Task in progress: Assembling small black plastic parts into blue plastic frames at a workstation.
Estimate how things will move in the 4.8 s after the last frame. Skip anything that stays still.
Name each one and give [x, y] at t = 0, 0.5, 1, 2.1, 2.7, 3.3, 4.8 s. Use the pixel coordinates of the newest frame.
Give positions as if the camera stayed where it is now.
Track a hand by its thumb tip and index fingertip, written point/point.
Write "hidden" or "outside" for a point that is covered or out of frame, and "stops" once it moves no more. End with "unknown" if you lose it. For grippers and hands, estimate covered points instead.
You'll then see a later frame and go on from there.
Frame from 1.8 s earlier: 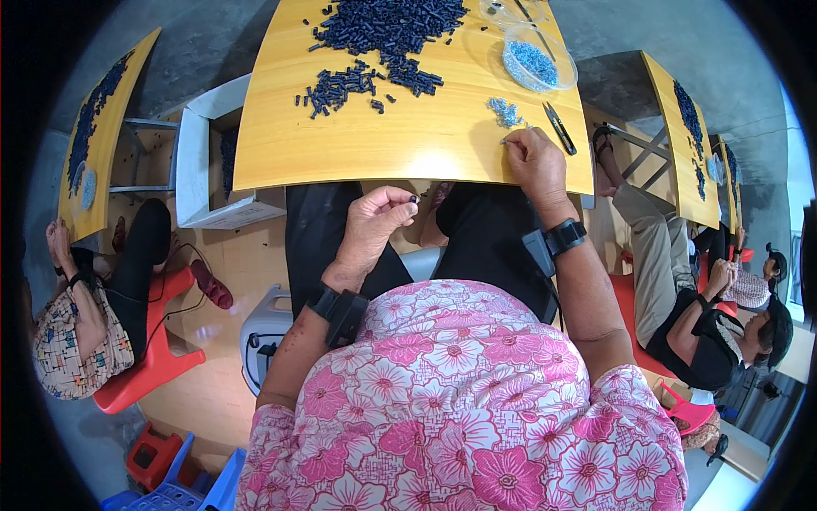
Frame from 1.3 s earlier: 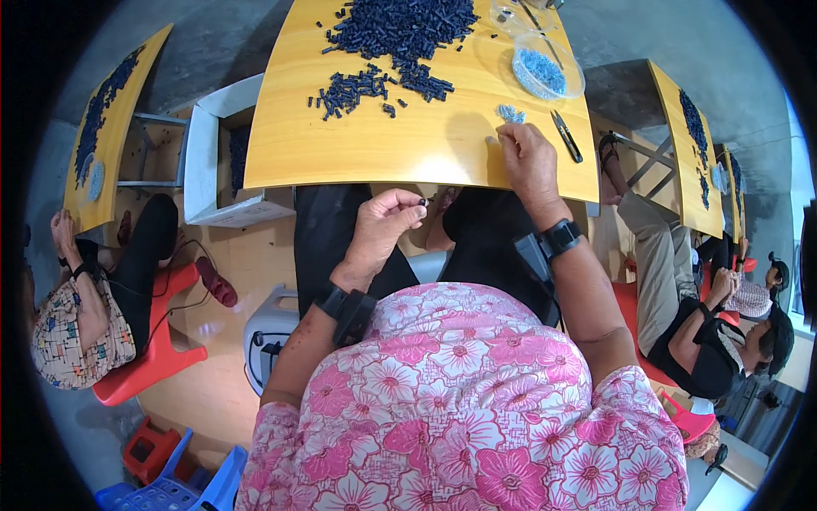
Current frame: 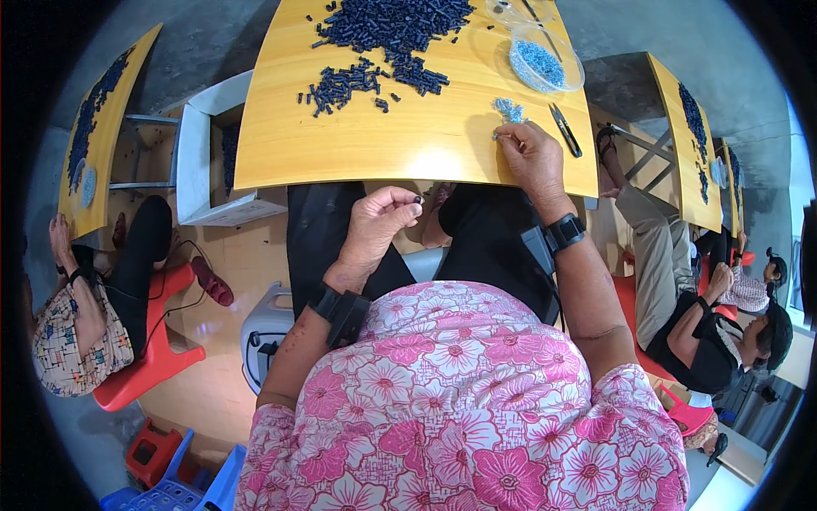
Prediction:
tiny light blue plastic part: [495, 137] [495, 136] [492, 136] [482, 140] [485, 142] [447, 126] [446, 122]
right hand: [504, 139]/[503, 133] [505, 139]/[501, 133] [506, 136]/[504, 134] [493, 145]/[492, 140] [494, 144]/[495, 140] [499, 132]/[498, 129] [455, 124]/[449, 120]

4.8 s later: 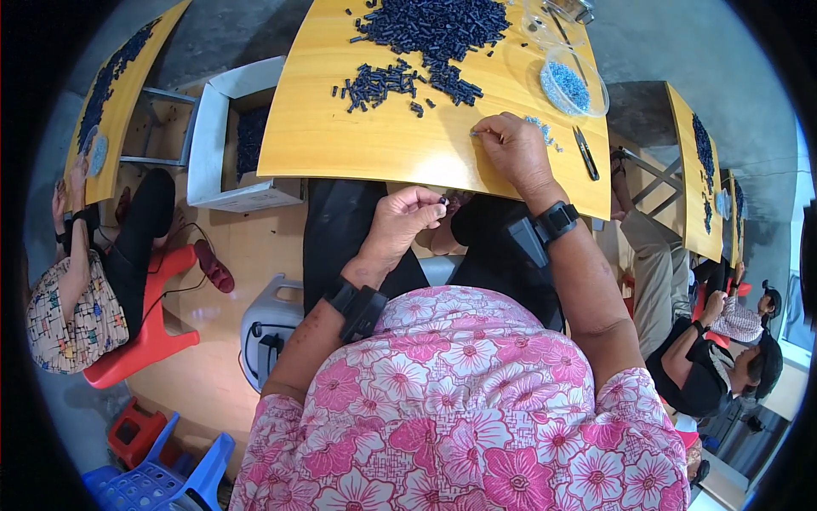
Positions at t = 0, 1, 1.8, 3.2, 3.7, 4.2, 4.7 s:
tiny light blue plastic part: [474, 133] [454, 143] [465, 142] hidden hidden hidden hidden
left hand: [438, 207]/[442, 203] [437, 204]/[442, 200] [436, 204]/[440, 202] [443, 209]/[449, 209] [450, 217]/[461, 212] stops
right hand: [484, 136]/[478, 132] [467, 151]/[462, 148] [474, 142]/[468, 138] [462, 131]/[464, 127] [399, 102]/[399, 106] [406, 105]/[403, 104] [409, 111]/[409, 109]

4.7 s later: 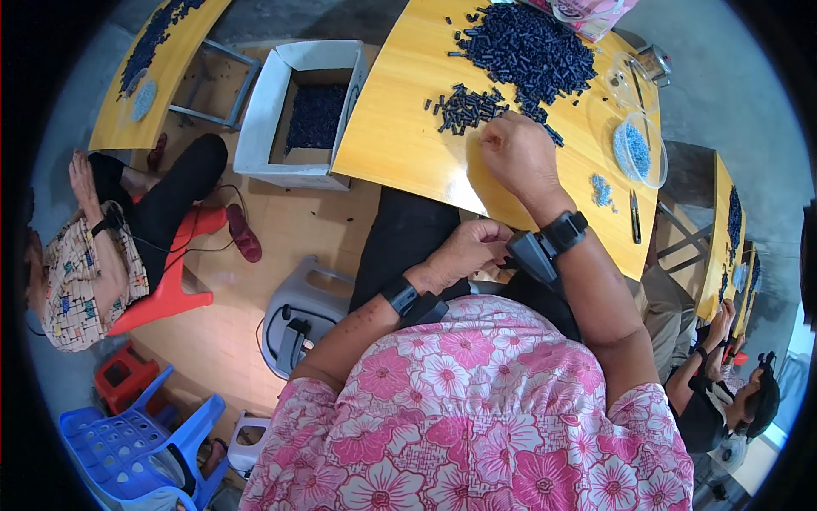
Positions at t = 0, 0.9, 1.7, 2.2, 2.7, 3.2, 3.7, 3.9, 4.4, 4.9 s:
small dark blue plastic tube: hidden hidden hidden [509, 242] [513, 193] [508, 183] stops
tiny light blue plastic part: hidden hidden hidden [515, 194] [532, 188] stops
left hand: [511, 245]/[516, 244] [512, 243]/[518, 243] [508, 244]/[516, 242] [503, 243]/[508, 245] [507, 191]/[517, 193] [533, 185]/[531, 187] [532, 186]/[532, 187] [531, 185]/[532, 186] [531, 185]/[527, 189] [531, 185]/[526, 193]
right hand: [492, 141]/[493, 139] [493, 144]/[493, 147] [494, 158]/[498, 157] [525, 199]/[525, 195] [538, 195]/[542, 192] stops

